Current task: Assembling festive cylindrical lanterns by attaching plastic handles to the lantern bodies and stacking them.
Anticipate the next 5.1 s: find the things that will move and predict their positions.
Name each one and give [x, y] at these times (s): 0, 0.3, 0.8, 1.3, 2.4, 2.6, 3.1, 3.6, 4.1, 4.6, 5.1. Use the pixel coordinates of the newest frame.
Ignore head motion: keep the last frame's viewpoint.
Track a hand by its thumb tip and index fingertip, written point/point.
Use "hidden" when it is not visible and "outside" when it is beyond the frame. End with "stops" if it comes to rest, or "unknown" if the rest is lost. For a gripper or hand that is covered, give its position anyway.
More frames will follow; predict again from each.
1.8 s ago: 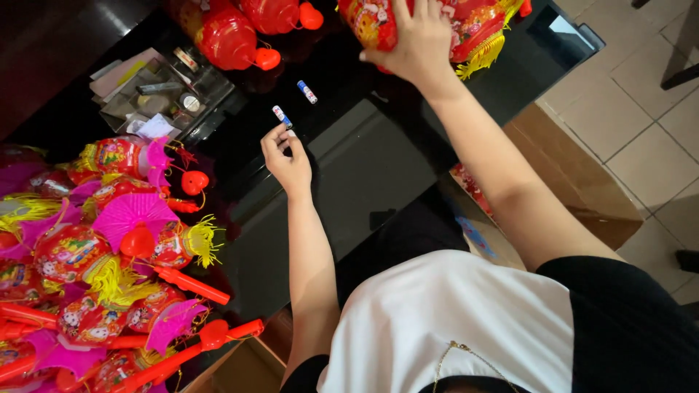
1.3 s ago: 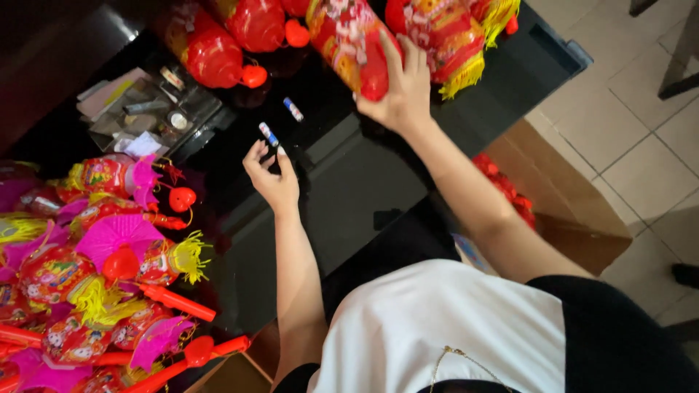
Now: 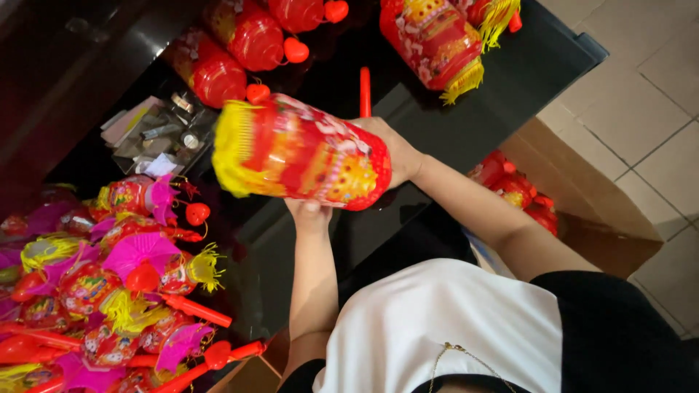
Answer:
red cylindrical lantern with yellow tassel: [308, 151] [251, 202] [285, 223] [275, 235] [253, 216] [253, 218] [251, 218] [251, 215] [262, 211] [266, 196] [259, 203]
red plastic handle tube: [365, 96] [366, 128] [343, 168] [318, 211] [303, 188] [302, 188] [303, 189] [303, 189] [291, 177] [300, 187] [309, 196]
left hand: [339, 197]/[322, 152] [281, 222]/[290, 179] [245, 229]/[283, 197] [288, 262]/[277, 210] [217, 224]/[251, 200] [215, 224]/[249, 201] [215, 225]/[248, 202] [238, 231]/[240, 200] [230, 225]/[232, 198] [240, 240]/[265, 211] [314, 246]/[312, 239]
right hand: [370, 187]/[355, 137] [361, 146]/[366, 153] [328, 273]/[286, 204] [292, 195]/[271, 167] [291, 173]/[283, 180] [290, 172]/[284, 181] [290, 174]/[281, 183] [289, 181]/[281, 175] [298, 192]/[279, 173] [299, 172]/[282, 193] [292, 193]/[278, 184]

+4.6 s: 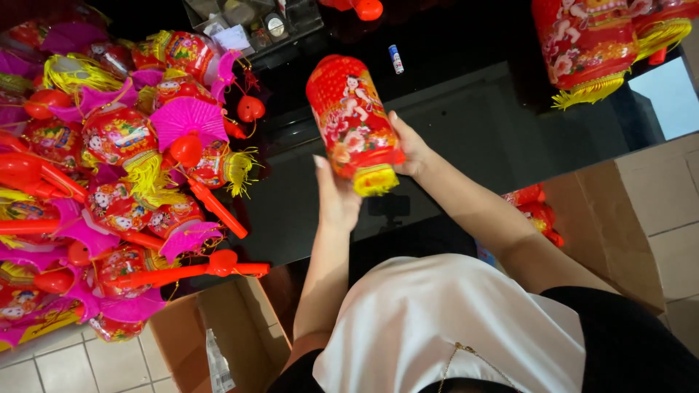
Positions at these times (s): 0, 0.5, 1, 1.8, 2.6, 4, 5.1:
red cylindrical lantern with yellow tassel: [353, 120] [342, 124] [349, 127] [353, 158] [359, 169] [376, 181] [318, 166]
red plastic handle tube: [388, 126] [389, 140] [397, 150] [398, 145] [412, 182] [426, 209] [406, 146]
left hand: [319, 153]/[342, 135] [382, 192]/[379, 184] [377, 207]/[387, 198] [364, 211]/[309, 135] [367, 214]/[334, 161] [392, 218]/[384, 183] [318, 155]/[290, 148]
right hand: [391, 110]/[355, 126] [378, 129]/[357, 114] [385, 129]/[360, 114] [391, 163]/[373, 145] [405, 204]/[393, 149] [394, 205]/[391, 181] [394, 134]/[386, 117]

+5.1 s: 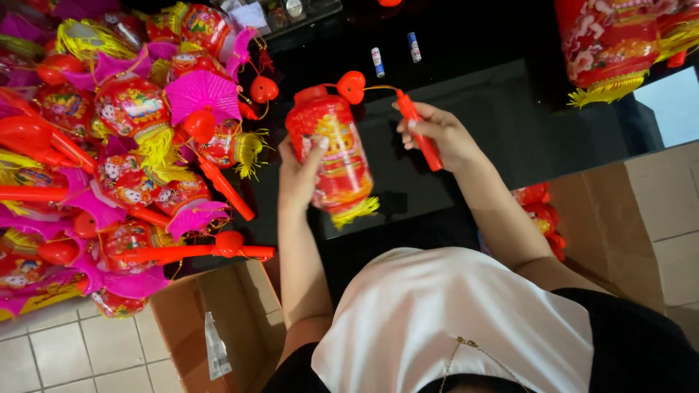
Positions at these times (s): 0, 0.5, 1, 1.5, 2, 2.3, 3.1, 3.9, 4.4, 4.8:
red cylindrical lantern with yellow tassel: [330, 153] [278, 133] stops
red plastic handle tube: [421, 136] [414, 133] [400, 130] [388, 118] [394, 114] [396, 112] [392, 112] [394, 112] [395, 114] [400, 97]
left hand: [333, 140]/[303, 134] [420, 156]/[413, 136] [387, 108]/[395, 94] [374, 107]/[377, 93] [361, 103]/[365, 91] [359, 101]/[365, 90] [356, 100]/[362, 88] [359, 100]/[365, 89] [356, 100]/[362, 90] [358, 96]/[369, 98]
right hand: [409, 123]/[401, 106] [411, 114]/[396, 109] [399, 124]/[390, 123] [398, 126]/[395, 130] [410, 119]/[414, 129] [409, 119]/[413, 116] [408, 122]/[415, 123] [415, 117]/[415, 128] [406, 123]/[408, 125] [414, 117]/[411, 106]

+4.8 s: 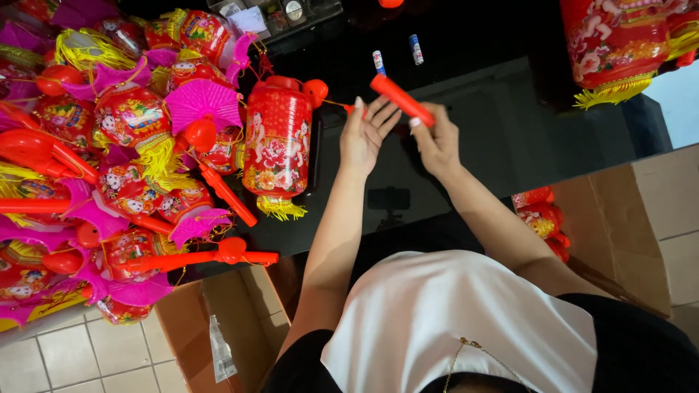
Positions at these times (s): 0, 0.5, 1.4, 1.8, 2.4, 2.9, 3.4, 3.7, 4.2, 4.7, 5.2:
red plastic handle tube: [403, 100] [362, 116] [374, 116] [373, 115] [380, 120] [380, 117] [379, 117] [379, 117] [377, 117] [374, 117] [386, 120]
blue and white battery: [379, 63] [379, 63] [383, 63] [386, 61] [393, 71] [392, 67] [389, 68] [389, 69] [380, 84] hidden hidden
left hand: [360, 100]/[372, 101] [349, 99]/[361, 97] [367, 96]/[374, 96] [367, 98]/[371, 101] [377, 102]/[375, 108] [376, 102]/[373, 108] [376, 103]/[374, 108] [377, 103]/[373, 108] [375, 101]/[372, 106] [367, 109]/[369, 109] [384, 107]/[380, 112]
right hand: [418, 121]/[415, 110] [396, 78]/[394, 71] [386, 53]/[391, 48] [389, 53]/[396, 46] [393, 61]/[397, 55] [393, 52]/[398, 50] [391, 52]/[395, 50] [389, 58]/[392, 54] [378, 76]/[377, 84] [408, 53]/[412, 30] [408, 39]/[404, 33]

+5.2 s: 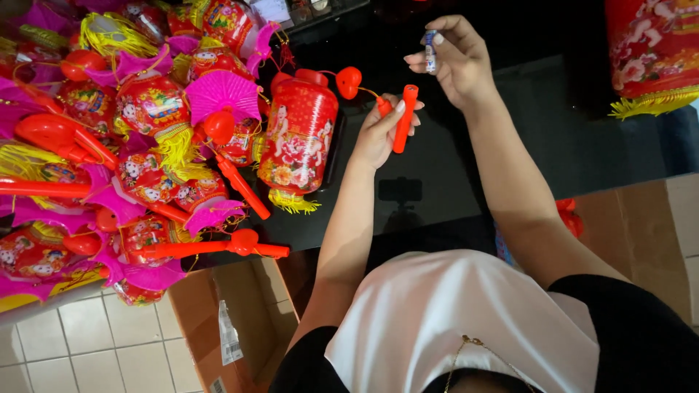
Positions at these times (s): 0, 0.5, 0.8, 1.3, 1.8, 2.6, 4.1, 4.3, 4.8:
red plastic handle tube: [404, 119] [401, 117] [398, 117] [397, 116] [387, 106] [398, 116] [404, 110] stops
blue and white battery: [430, 52] [418, 72] [413, 68] [401, 79] [381, 75] hidden hidden hidden hidden
left hand: [402, 106]/[398, 110] [400, 104]/[395, 108] [397, 102]/[393, 107] [396, 99]/[390, 104] [381, 89]/[378, 95] [364, 92]/[369, 80] [379, 94]/[376, 80] [385, 96]/[379, 79] [391, 100]/[385, 78]
right hand: [432, 35]/[429, 28] [410, 76]/[410, 66] [403, 72]/[405, 57] [395, 72]/[402, 66] [385, 121]/[389, 83] [395, 120]/[394, 106] [400, 115]/[402, 103] [405, 113]/[401, 106] [407, 114]/[403, 114]

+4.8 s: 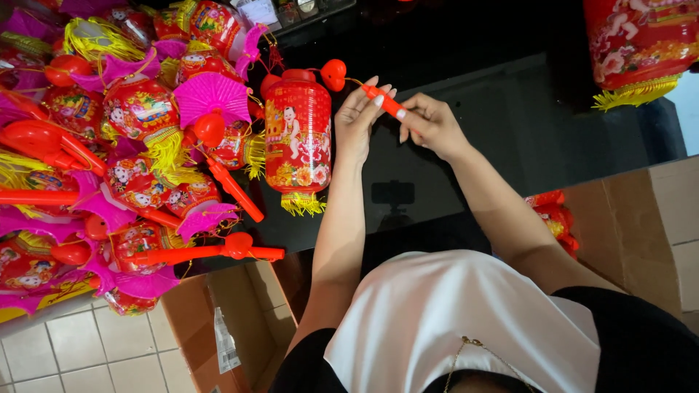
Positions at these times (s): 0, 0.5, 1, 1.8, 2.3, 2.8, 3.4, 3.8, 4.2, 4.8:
red cylindrical lantern with yellow tassel: [298, 133] [298, 133] [298, 133] [298, 133] [298, 133] [298, 133] [298, 133] [298, 133] [298, 133] [351, 142]
red plastic handle tube: [400, 112] [400, 113] [403, 118] [402, 104] [404, 123] [402, 129] [401, 124] [403, 121] [415, 107] [425, 100]
left hand: [384, 100]/[376, 78] [386, 101]/[381, 79] [384, 99]/[379, 82] [375, 96]/[372, 81] [383, 101]/[381, 85] [380, 101]/[378, 88] [390, 109]/[390, 88] [393, 104]/[393, 85] [407, 140]/[392, 116] [362, 135]/[311, 109]
right hand: [400, 112]/[396, 113] [399, 113]/[402, 124] [400, 109]/[394, 116] [397, 111]/[393, 98] [404, 110]/[394, 126] [398, 112]/[389, 124] [406, 106]/[397, 137] [407, 103]/[403, 136] [421, 89]/[408, 115] [430, 80]/[419, 111]

